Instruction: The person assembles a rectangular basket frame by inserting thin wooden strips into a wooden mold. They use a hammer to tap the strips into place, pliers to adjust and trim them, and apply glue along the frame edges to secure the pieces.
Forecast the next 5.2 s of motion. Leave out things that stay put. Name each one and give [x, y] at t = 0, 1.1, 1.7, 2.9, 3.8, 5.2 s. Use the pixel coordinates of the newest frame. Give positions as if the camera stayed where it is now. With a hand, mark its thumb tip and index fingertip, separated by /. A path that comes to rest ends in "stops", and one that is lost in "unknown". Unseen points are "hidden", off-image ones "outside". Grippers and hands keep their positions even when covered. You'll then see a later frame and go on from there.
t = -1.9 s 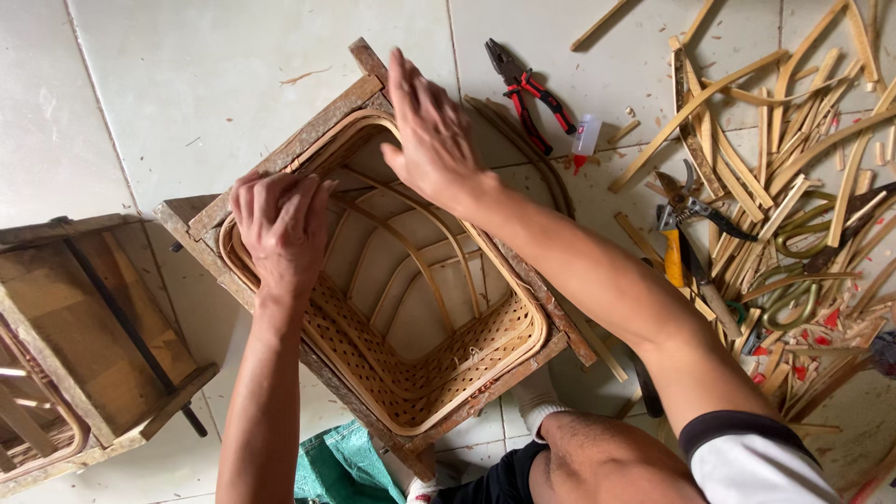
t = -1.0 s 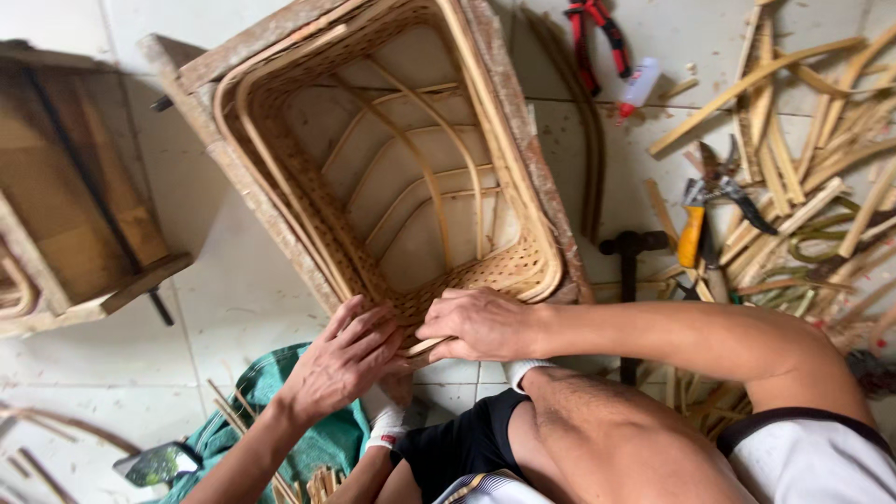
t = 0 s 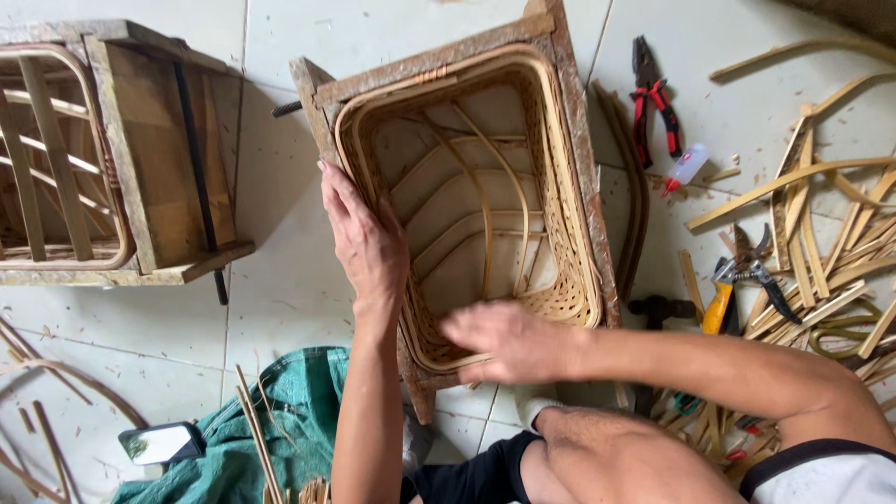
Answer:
bent bamboo rim strip: [582, 315] [523, 353] [531, 350] [518, 360] [527, 354] [490, 366]
left hand: [396, 194]/[338, 158] [375, 160]/[317, 121] [373, 165]/[330, 122] [422, 127]/[468, 92] [460, 131]/[465, 111] [459, 131]/[449, 122]
right hand: [475, 369]/[457, 312] [442, 100]/[444, 101] [437, 96]/[445, 93] [474, 79]/[505, 91] [481, 101]/[490, 105] [533, 69]/[508, 83]

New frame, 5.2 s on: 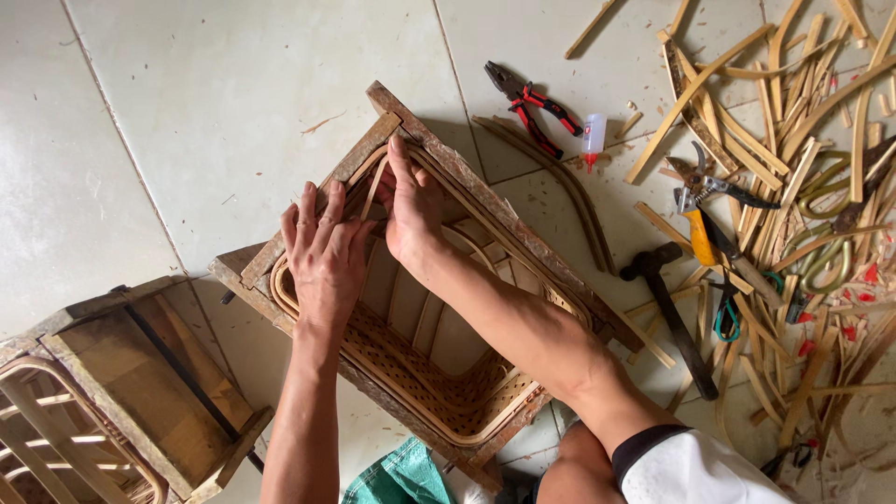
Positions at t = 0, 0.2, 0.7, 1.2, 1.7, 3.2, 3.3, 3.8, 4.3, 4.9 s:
bent bamboo rim strip: [507, 410] [504, 411] [534, 397] [533, 396] [540, 391] [539, 400] [540, 394] [537, 391] [521, 404] [541, 389]
dark hammer: [671, 311] [671, 311] [671, 311] [671, 311] [739, 329] [662, 360] [661, 344] [637, 419] [578, 382] [709, 309]
left hand: [367, 222]/[354, 220] [361, 222]/[351, 218] [352, 223]/[349, 220] [348, 229]/[345, 226] [353, 221]/[349, 222] [346, 232]/[342, 238] [343, 225]/[342, 237] [348, 233]/[340, 233] [342, 228]/[337, 230] [350, 220]/[345, 225]
right hand: [397, 141]/[389, 156] [398, 144]/[389, 155] [520, 294]/[524, 297] [646, 285]/[648, 283] [701, 289]/[704, 275] [658, 362]/[638, 328] [658, 355]/[637, 316] [650, 412]/[611, 381] [593, 399]/[561, 365] [690, 308]/[696, 284]

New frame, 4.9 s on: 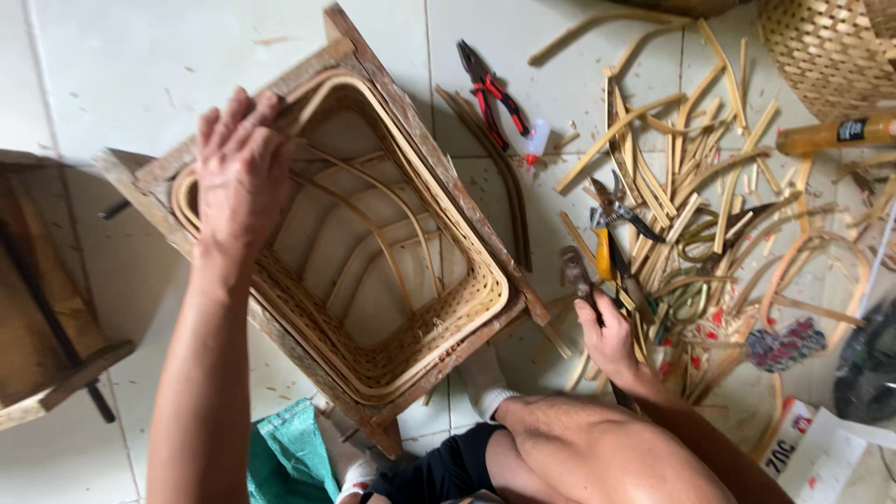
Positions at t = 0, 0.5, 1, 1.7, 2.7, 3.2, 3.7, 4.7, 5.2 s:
bent bamboo rim strip: [445, 350] [451, 343] [452, 325] [460, 325] [425, 357] [451, 325] [446, 331] stops
dark hammer: [595, 308] [591, 311] [565, 245] stops
left hand: [289, 140]/[282, 144] [278, 166]/[260, 142] [409, 352]/[381, 368] [414, 384]/[391, 373] [485, 339]/[479, 297] [275, 56]/[272, 36] [304, 136]/[301, 134] [268, 135]/[289, 102] [275, 147]/[291, 127]
right hand: [581, 305]/[589, 287] [564, 252]/[575, 228] [435, 187]/[430, 146] [425, 204]/[420, 169] [435, 208]/[428, 165] [433, 204]/[427, 163] [432, 212]/[437, 158] [360, 107]/[378, 26] [359, 102]/[366, 17]

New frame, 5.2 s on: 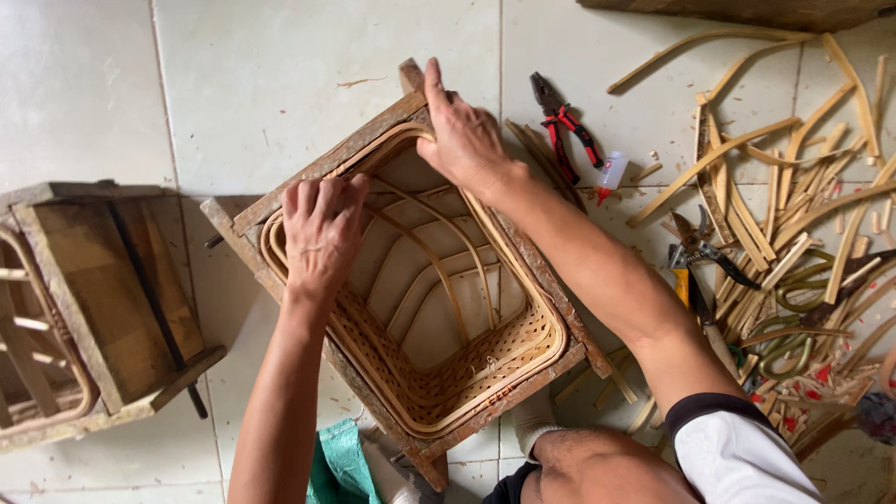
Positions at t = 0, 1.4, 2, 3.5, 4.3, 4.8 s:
bent bamboo rim strip: [497, 391] [491, 386] [492, 389] [489, 399] [468, 409] [470, 401]
left hand: [347, 192]/[362, 175] [359, 184]/[357, 167] [371, 198]/[360, 180] [372, 205]/[362, 194] [363, 205]/[366, 192] [358, 198]/[372, 172]
right hand: [429, 142]/[440, 61] [370, 135]/[410, 133] [384, 160]/[389, 169] [360, 181]/[396, 191] [411, 123]/[432, 162] [294, 239]/[328, 201]

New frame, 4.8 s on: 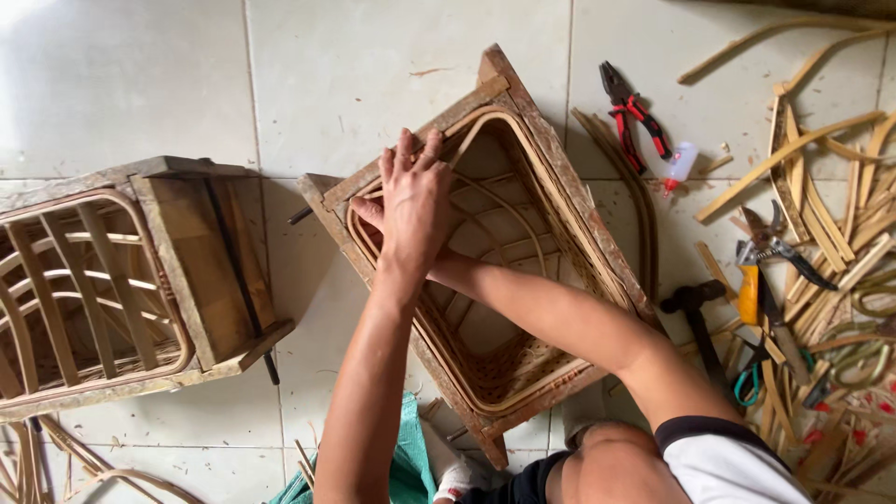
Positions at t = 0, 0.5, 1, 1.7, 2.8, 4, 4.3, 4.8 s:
bent bamboo rim strip: [539, 384] [538, 383] [589, 363] [602, 360] [564, 386] [579, 364] [593, 363] [568, 387]
dark hammer: [700, 333] [700, 333] [700, 333] [700, 333] [757, 386] [558, 374] [528, 386] [608, 439]
left hand: [438, 180]/[453, 154] [415, 191]/[459, 150] [446, 175]/[442, 173] [439, 173]/[442, 172] [436, 182]/[431, 183] [438, 172]/[433, 174] [439, 169]/[435, 172] [437, 169]/[439, 165]
right hand: [374, 218]/[402, 184] [366, 230]/[402, 209] [503, 424]/[500, 407] [527, 422]/[503, 387] [712, 343]/[721, 331] [571, 390]/[545, 357] [546, 403]/[531, 374] [625, 457]/[597, 416]

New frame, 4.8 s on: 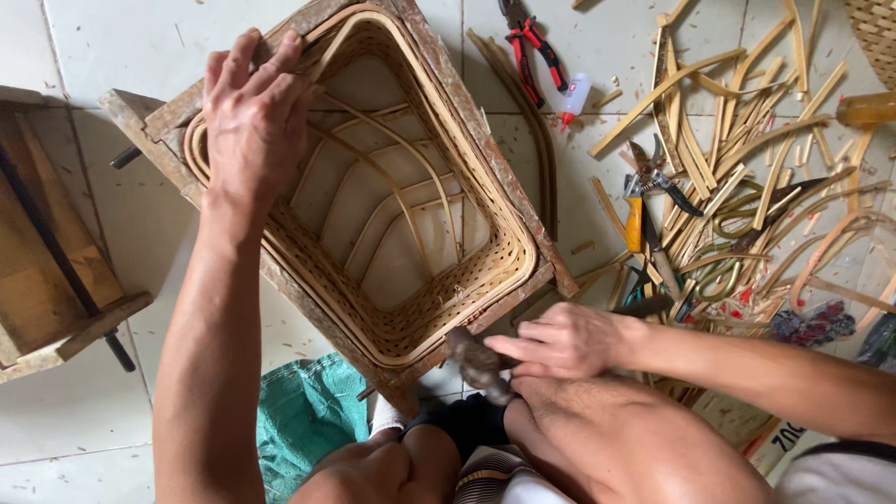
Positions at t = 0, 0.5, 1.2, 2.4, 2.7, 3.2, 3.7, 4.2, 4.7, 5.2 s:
bent bamboo rim strip: [465, 318] [464, 323] [467, 298] [449, 325] [443, 332] [489, 293] [493, 290] [467, 315] stops
dark hammer: [504, 363] [586, 320] [587, 240] [588, 270] [588, 270] [588, 270] [588, 270] [588, 270] [588, 270] hidden
long curved bamboo strip: [538, 133] [538, 133] [538, 133] [538, 133] [538, 133] [538, 133] [538, 133] [535, 133] [621, 33] [455, 146]
left hand: [303, 83]/[305, 78] [292, 91]/[293, 92] [289, 109]/[296, 84] [274, 125]/[272, 121] [260, 123]/[262, 118] [264, 130]/[247, 95] [252, 126]/[249, 100] stops
right hand: [518, 375]/[491, 341] [584, 330]/[578, 296] [580, 241]/[584, 219] [265, 279]/[261, 277] [266, 278]/[260, 276] [411, 128]/[374, 122] [407, 136]/[370, 133] [478, 50]/[480, 37] outside [352, 45]/[335, 9]

